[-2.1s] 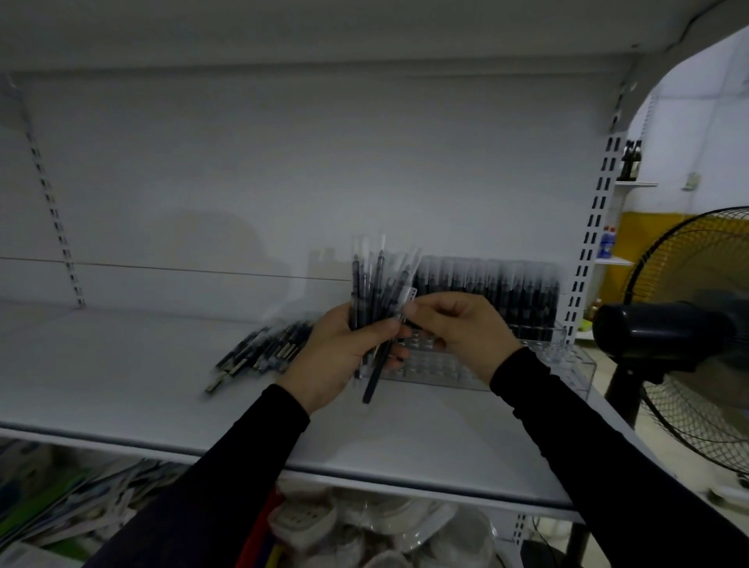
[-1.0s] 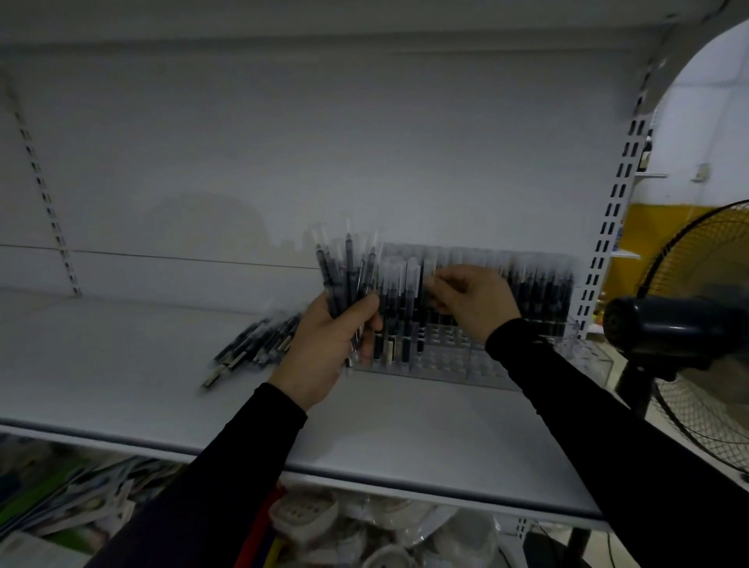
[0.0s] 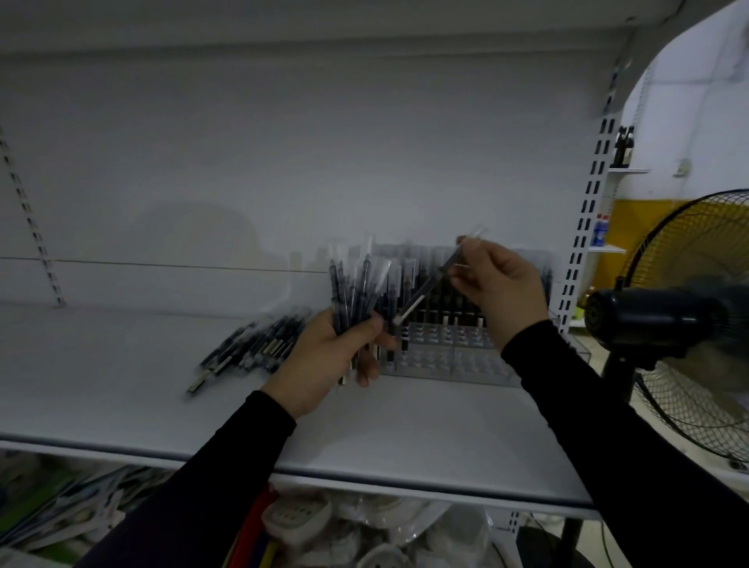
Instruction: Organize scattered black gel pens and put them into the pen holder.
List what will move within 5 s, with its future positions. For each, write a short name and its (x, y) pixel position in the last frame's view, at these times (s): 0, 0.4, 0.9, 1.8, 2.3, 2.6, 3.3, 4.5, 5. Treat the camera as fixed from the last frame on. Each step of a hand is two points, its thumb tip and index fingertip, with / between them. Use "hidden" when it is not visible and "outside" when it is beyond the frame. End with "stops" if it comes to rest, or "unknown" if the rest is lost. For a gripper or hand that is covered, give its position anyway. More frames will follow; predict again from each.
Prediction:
first bunch of black gel pens: (355, 305) (338, 298) (337, 297) (362, 314) (344, 305) (344, 305) (358, 313) (351, 307) (351, 307)
black gel pen: (435, 281) (427, 285) (407, 316) hidden hidden hidden hidden hidden hidden
black gel pen: hidden hidden hidden (414, 290) (437, 277) (420, 279) hidden hidden hidden
black gel pen: hidden hidden hidden hidden hidden hidden hidden (429, 276) (419, 311)
left hand: (377, 318)/(384, 331) (362, 301)/(358, 324) (360, 301)/(357, 323) (387, 327)/(398, 336) (368, 310)/(359, 334) (368, 309)/(360, 335) (384, 324)/(390, 332) (378, 313)/(360, 333) (378, 313)/(362, 329)
right hand: (467, 244)/(454, 248) (446, 245)/(441, 246) (409, 281)/(411, 298) (435, 263)/(429, 273) (445, 248)/(447, 247) (428, 250)/(429, 248) (420, 275)/(418, 292) (436, 248)/(435, 250) (422, 286)/(422, 291)

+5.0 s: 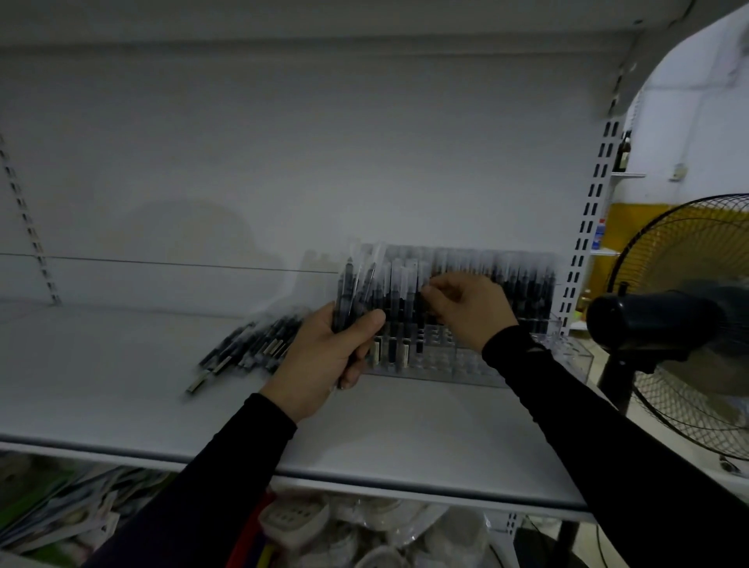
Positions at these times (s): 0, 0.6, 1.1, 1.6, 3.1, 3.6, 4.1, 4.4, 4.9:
first bunch of black gel pens: (355, 307) (371, 316) (361, 307) (359, 306) (357, 308) (358, 305) (361, 306) (372, 310) (374, 310)
black gel pen: hidden (396, 314) (457, 279) (426, 303) hidden hidden hidden hidden hidden
black gel pen: hidden hidden hidden hidden (452, 287) (443, 283) (423, 318) (423, 319) hidden
left hand: (382, 313)/(365, 330) (404, 346)/(389, 351) (381, 312)/(372, 337) (376, 307)/(372, 330) (374, 309)/(378, 324) (372, 306)/(380, 323) (374, 309)/(383, 326) (381, 321)/(396, 327) (389, 322)/(401, 331)
right hand: (425, 286)/(424, 292) (403, 294)/(407, 318) (485, 246)/(473, 248) (435, 269)/(432, 274) (475, 256)/(467, 259) (460, 247)/(455, 250) (429, 284)/(430, 288) (432, 281)/(429, 296) (442, 271)/(440, 277)

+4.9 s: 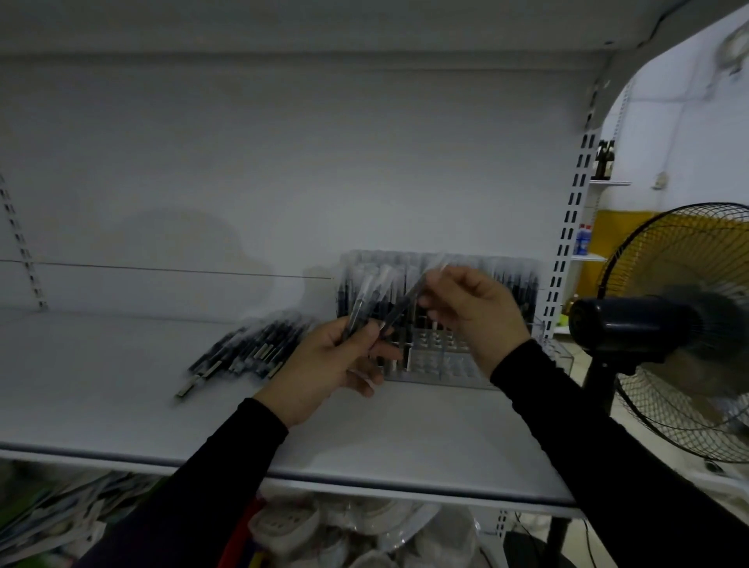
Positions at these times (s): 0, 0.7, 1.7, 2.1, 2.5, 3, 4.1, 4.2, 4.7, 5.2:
black gel pen: (410, 299) (432, 293) hidden hidden hidden hidden hidden hidden hidden hidden
black gel pen: hidden hidden (394, 303) (455, 276) (437, 289) (434, 312) hidden hidden hidden hidden
black gel pen: hidden hidden hidden hidden (364, 328) (365, 336) (441, 292) (438, 295) (424, 319) hidden
left hand: (377, 326)/(389, 335) (363, 317)/(378, 329) (378, 328)/(395, 339) (359, 328)/(360, 341) (372, 338)/(383, 340) (379, 343)/(383, 344) (307, 353)/(289, 338) (307, 360)/(290, 338) (303, 359)/(291, 334) (256, 339)/(239, 328)
right hand: (428, 276)/(426, 282) (436, 267)/(434, 271) (411, 288)/(407, 294) (475, 252)/(468, 256) (445, 264)/(442, 270) (441, 285)/(439, 294) (453, 254)/(452, 256) (447, 261)/(445, 263) (425, 293)/(429, 297) (281, 341)/(288, 335)

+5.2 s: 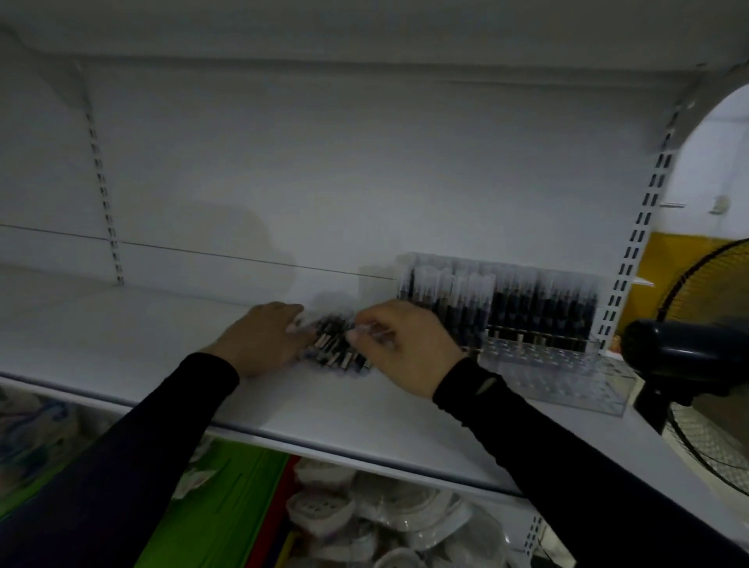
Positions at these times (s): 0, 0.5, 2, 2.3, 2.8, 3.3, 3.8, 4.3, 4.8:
second bunch of black gel pens: hidden (289, 339) (259, 309) (272, 293) (371, 303) (416, 291) (415, 298) (438, 321) (444, 329)
black gel pen: hidden hidden hidden (295, 289) (420, 291) (535, 289) (498, 317) hidden hidden
left hand: (321, 328)/(300, 317) (327, 331)/(290, 307) (278, 325)/(260, 317) (292, 307)/(285, 301) (396, 321)/(391, 300) (435, 299)/(422, 279) (437, 311)/(424, 286) (462, 336)/(455, 307) (471, 344)/(468, 316)
right hand: (351, 332)/(354, 327) (277, 362)/(333, 321) (285, 352)/(322, 333) (322, 286)/(320, 295) (439, 266)/(437, 277) (552, 265)/(553, 270) (499, 295)/(502, 303) (515, 284)/(507, 304) (497, 304)/(487, 316)

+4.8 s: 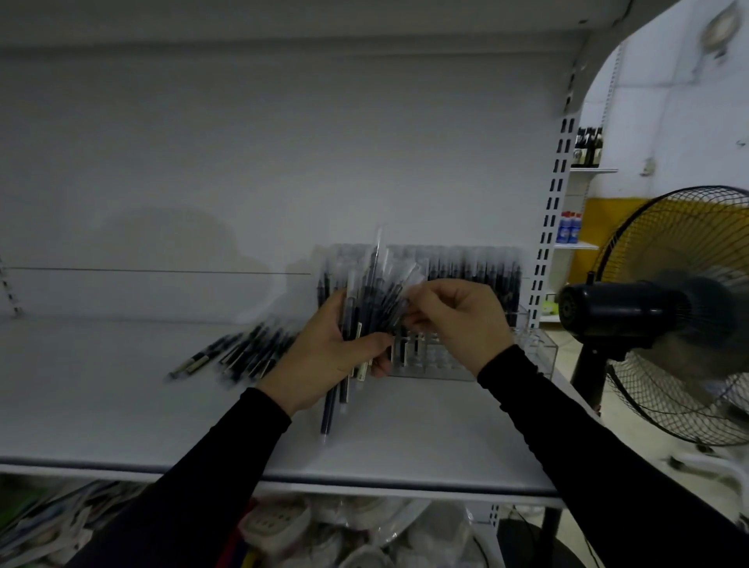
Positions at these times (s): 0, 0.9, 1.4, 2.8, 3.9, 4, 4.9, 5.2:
second bunch of black gel pens: (360, 322) (347, 315) (346, 312) (346, 317) (358, 322) stops
black gel pen: (396, 305) (433, 279) (419, 299) hidden hidden hidden hidden hidden
black gel pen: hidden hidden hidden hidden (400, 301) (408, 300) (443, 274) (432, 302)
left hand: (389, 335)/(385, 305) (370, 323)/(361, 303) (368, 320)/(358, 303) (371, 327)/(366, 317) (392, 333)/(382, 322) (399, 330)/(395, 321) (393, 319)/(392, 331) (393, 321)/(386, 333)
right hand: (411, 290)/(403, 303) (450, 245)/(446, 241) (427, 270)/(428, 267) (462, 247)/(458, 243) (433, 268)/(424, 292) (424, 279)/(418, 294) (453, 246)/(452, 248) (436, 275)/(436, 283)

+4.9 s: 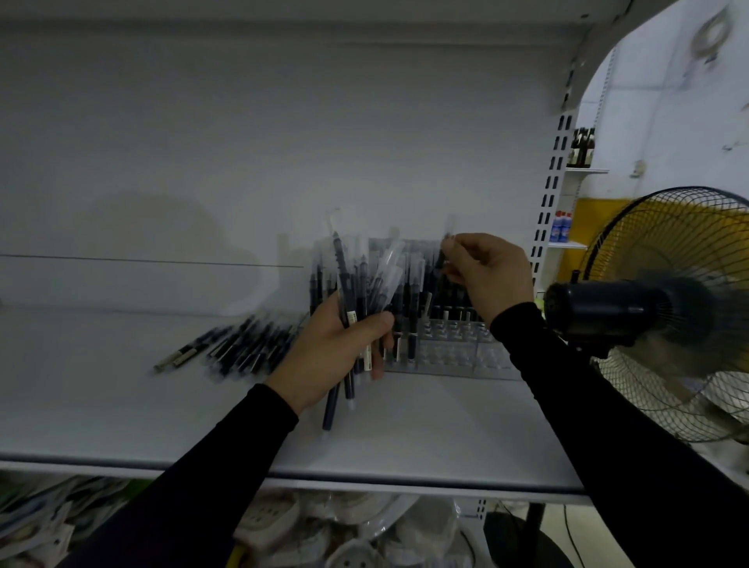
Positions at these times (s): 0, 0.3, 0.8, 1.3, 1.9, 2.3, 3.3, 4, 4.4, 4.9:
second bunch of black gel pens: (357, 314) (355, 314) (360, 315) (372, 319) (359, 315) (359, 316) (359, 318) (354, 311) (350, 310) (359, 313)
black gel pen: (438, 269) (426, 297) hidden hidden hidden hidden hidden hidden hidden hidden
black gel pen: hidden hidden hidden (426, 296) (444, 273) (439, 271) hidden hidden hidden hidden
black gel pen: hidden hidden hidden hidden hidden hidden (395, 309) (462, 267) (432, 306) (429, 312)
left hand: (387, 313)/(386, 326) (387, 316)/(380, 328) (394, 323)/(391, 327) (404, 322)/(407, 325) (385, 315)/(396, 321) (385, 315)/(393, 323) (393, 318)/(406, 311) (379, 308)/(383, 335) (378, 305)/(378, 333) (391, 314)/(399, 318)
right hand: (449, 241)/(447, 243) (430, 270)/(430, 278) (440, 260)/(435, 281) (448, 272)/(443, 283) (453, 242)/(460, 243) (451, 241)/(457, 243) (414, 287)/(409, 306) (477, 237)/(471, 238) (439, 269)/(438, 272) (437, 271)/(436, 288)

